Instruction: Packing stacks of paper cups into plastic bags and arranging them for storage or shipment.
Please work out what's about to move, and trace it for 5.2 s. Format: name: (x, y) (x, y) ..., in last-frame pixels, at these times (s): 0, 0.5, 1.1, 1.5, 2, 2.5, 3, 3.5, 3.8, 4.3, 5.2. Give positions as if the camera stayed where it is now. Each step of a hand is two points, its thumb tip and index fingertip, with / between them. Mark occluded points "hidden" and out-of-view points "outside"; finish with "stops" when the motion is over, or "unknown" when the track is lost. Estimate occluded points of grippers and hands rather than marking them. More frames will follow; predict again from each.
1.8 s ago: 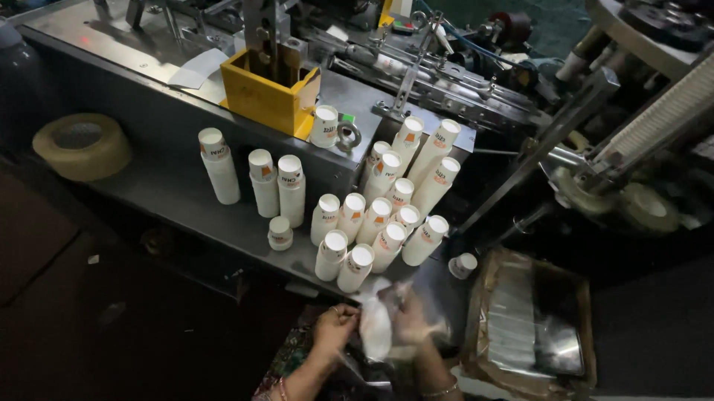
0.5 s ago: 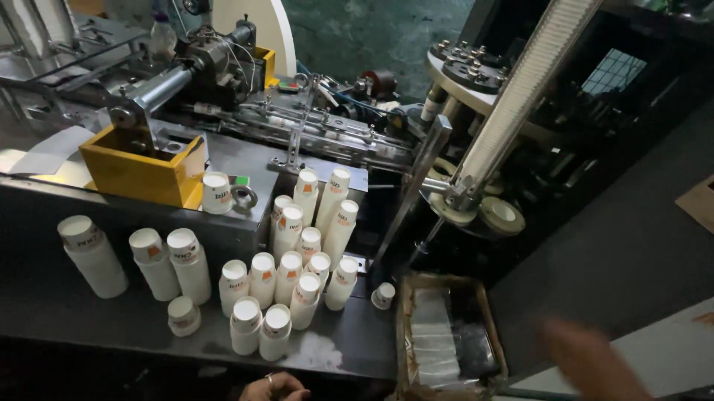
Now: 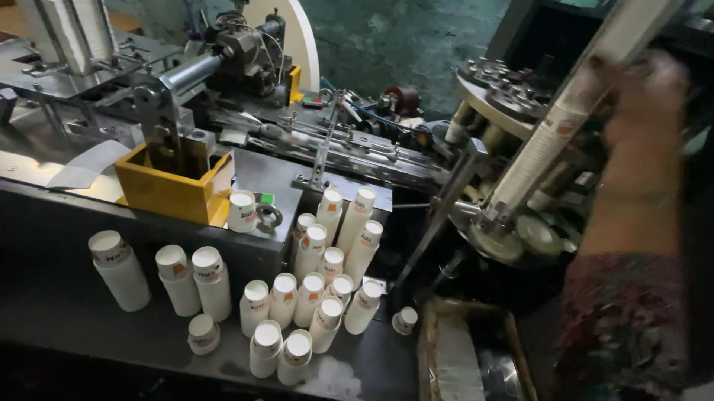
long white paper cup stack: (619, 45) (497, 200) (356, 380) (345, 371) (333, 364) (314, 358) (301, 354) (301, 363) (317, 342) stops
white paper cup stack: (363, 250) (363, 250) (363, 250) (363, 250) (363, 250) (363, 250) (363, 250) (363, 250) (363, 250) (374, 253) (344, 351)
white paper cup stack: hidden hidden hidden hidden hidden hidden hidden (433, 308) (411, 243) (386, 222) (371, 328)

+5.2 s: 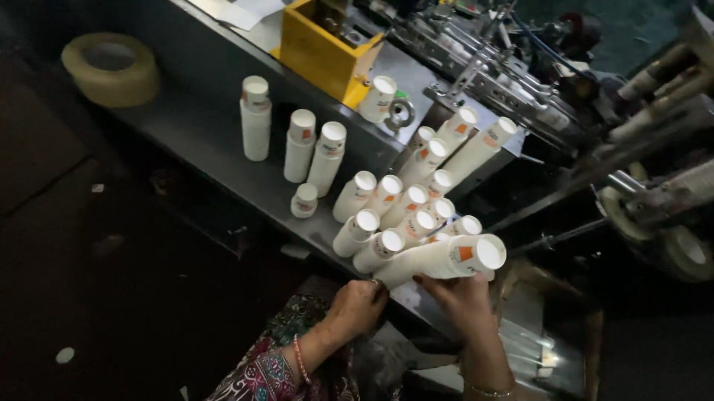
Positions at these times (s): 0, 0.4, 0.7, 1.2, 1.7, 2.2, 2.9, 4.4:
white paper cup stack: (418, 265) (422, 256) (424, 258) (404, 260) stops
white paper cup stack: (466, 255) (462, 244) (465, 247) (441, 293) (431, 282) (434, 278) (427, 277) (427, 277)
short paper cup stack: hidden hidden hidden hidden hidden (452, 277) (465, 264) (465, 264)
clear plastic bag: (385, 359) (385, 359) (385, 359) (385, 359) (385, 359) (385, 359) (395, 360) (413, 358)
left hand: (385, 289)/(378, 294) (395, 274)/(389, 280) (399, 275)/(393, 288) (379, 289)/(377, 285) (396, 289)/(388, 292) (418, 292)/(415, 296) (416, 302)/(406, 315) (407, 321)/(409, 323)
right hand: (421, 278)/(429, 259) (415, 273)/(426, 248) (416, 275)/(425, 255) (425, 311)/(437, 285) (420, 305)/(425, 287) (433, 288)/(449, 264) (463, 299)/(462, 288) (451, 334)/(438, 343)

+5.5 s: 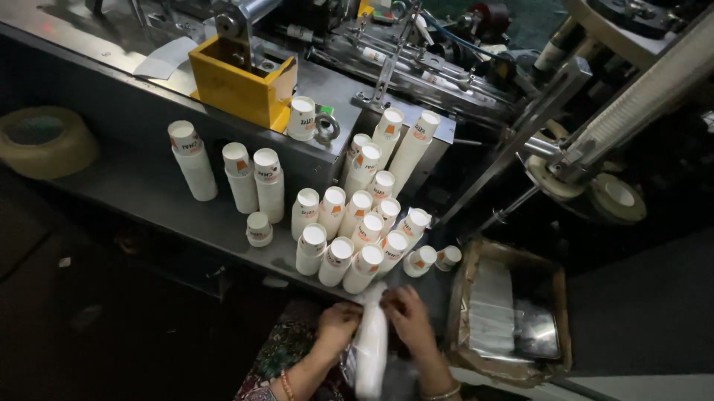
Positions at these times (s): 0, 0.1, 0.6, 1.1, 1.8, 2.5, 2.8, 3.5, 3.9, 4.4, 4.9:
long white paper cup stack: (390, 251) (390, 251) (390, 251) (390, 251) (385, 280) stops
white paper cup stack: (370, 348) (386, 344) (396, 382) hidden hidden hidden hidden hidden hidden hidden hidden
clear plastic bag: (369, 341) (383, 341) (401, 371) hidden hidden hidden hidden hidden hidden hidden hidden
clear plastic bag: hidden hidden hidden (363, 369) (356, 371) (391, 339) (407, 363) (418, 363) (383, 373) (403, 357) (387, 374)
left hand: (362, 312)/(361, 308) (367, 310)/(367, 304) (401, 381)/(409, 358) (379, 326)/(376, 330) (361, 331)/(358, 333) (364, 301)/(371, 311) (381, 331)/(386, 327) (371, 324)/(379, 311) (375, 347)/(380, 341) (385, 346)/(397, 341) (380, 340)/(382, 351)
right hand: (392, 304)/(391, 293) (394, 305)/(391, 296) (430, 339)/(434, 329) (505, 396)/(502, 379) (394, 281)/(406, 268) (404, 343)/(401, 347) (430, 344)/(411, 344) (416, 347)/(407, 350) (399, 369)/(393, 362) (413, 344)/(402, 341) (404, 347)/(408, 351)

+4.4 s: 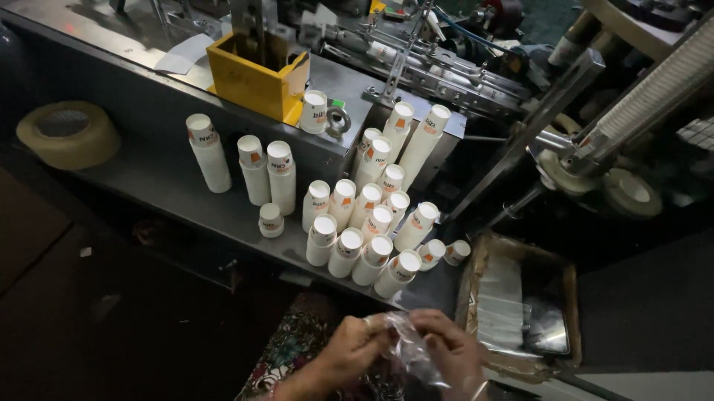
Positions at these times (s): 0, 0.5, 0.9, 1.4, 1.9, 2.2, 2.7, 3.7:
long white paper cup stack: (397, 273) (397, 273) (397, 273) (394, 298) (395, 369) (406, 378) hidden hidden
clear plastic bag: (413, 351) (396, 367) (411, 352) (414, 290) (393, 360) (409, 370) hidden hidden
clear plastic bag: hidden hidden hidden hidden hidden hidden (375, 367) (427, 357)
left hand: (394, 339)/(407, 335) (390, 333)/(392, 344) (400, 346)/(397, 340) (371, 302)/(372, 296) (393, 305)/(397, 301) (415, 377)/(415, 351) (387, 323)/(390, 326) (409, 327)/(415, 331)
right hand: (423, 339)/(412, 336) (414, 341)/(417, 346) (404, 312)/(405, 316) (410, 274)/(406, 274) (401, 341)/(399, 339) (434, 336)/(441, 326) outside (438, 356)/(428, 351)

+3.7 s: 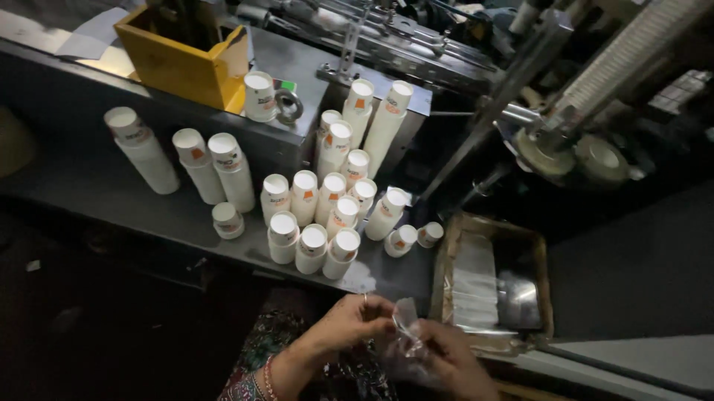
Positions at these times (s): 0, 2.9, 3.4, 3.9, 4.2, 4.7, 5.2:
white paper cup stack: (386, 213) hidden hidden (366, 346) (351, 356) stops
clear plastic bag: (406, 343) hidden hidden (371, 338) (354, 350) stops

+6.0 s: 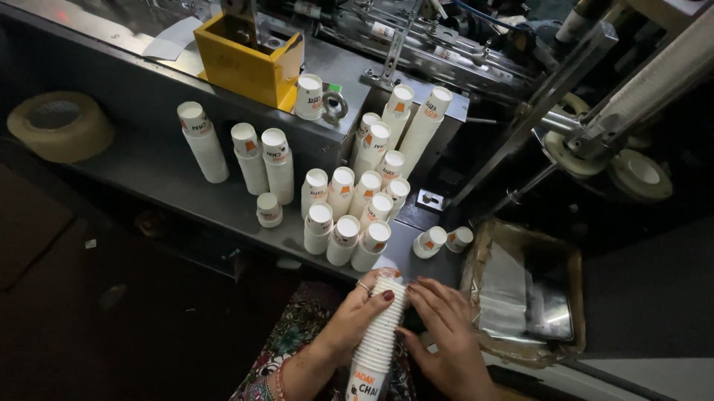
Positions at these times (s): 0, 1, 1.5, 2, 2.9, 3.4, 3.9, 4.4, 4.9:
white paper cup stack: (377, 338) (376, 336) (377, 335) (417, 343) hidden hidden hidden hidden hidden
white paper cup stack: (396, 195) (396, 195) (396, 195) (396, 195) (396, 195) (396, 195) (396, 250) (393, 258) (393, 258)
clear plastic bag: (378, 334) (377, 332) (378, 332) (417, 343) hidden hidden hidden hidden hidden
clear plastic bag: hidden hidden hidden hidden (478, 309) (378, 341) (362, 343) (381, 354) (401, 357)
left hand: (388, 294)/(397, 274) (385, 290)/(392, 269) (384, 285)/(391, 266) (387, 287)/(403, 284) (397, 286)/(406, 289) (373, 293)/(368, 301) (364, 318)/(359, 318) (391, 322)/(399, 306) (398, 339)/(390, 335)
right hand: (402, 333)/(409, 291) (394, 343)/(402, 298) (392, 355)/(397, 306) (422, 350)/(423, 314) (499, 303)/(494, 295) (412, 257)/(410, 249) (406, 251)/(414, 234) (391, 333)/(390, 313) (397, 318)/(400, 319)

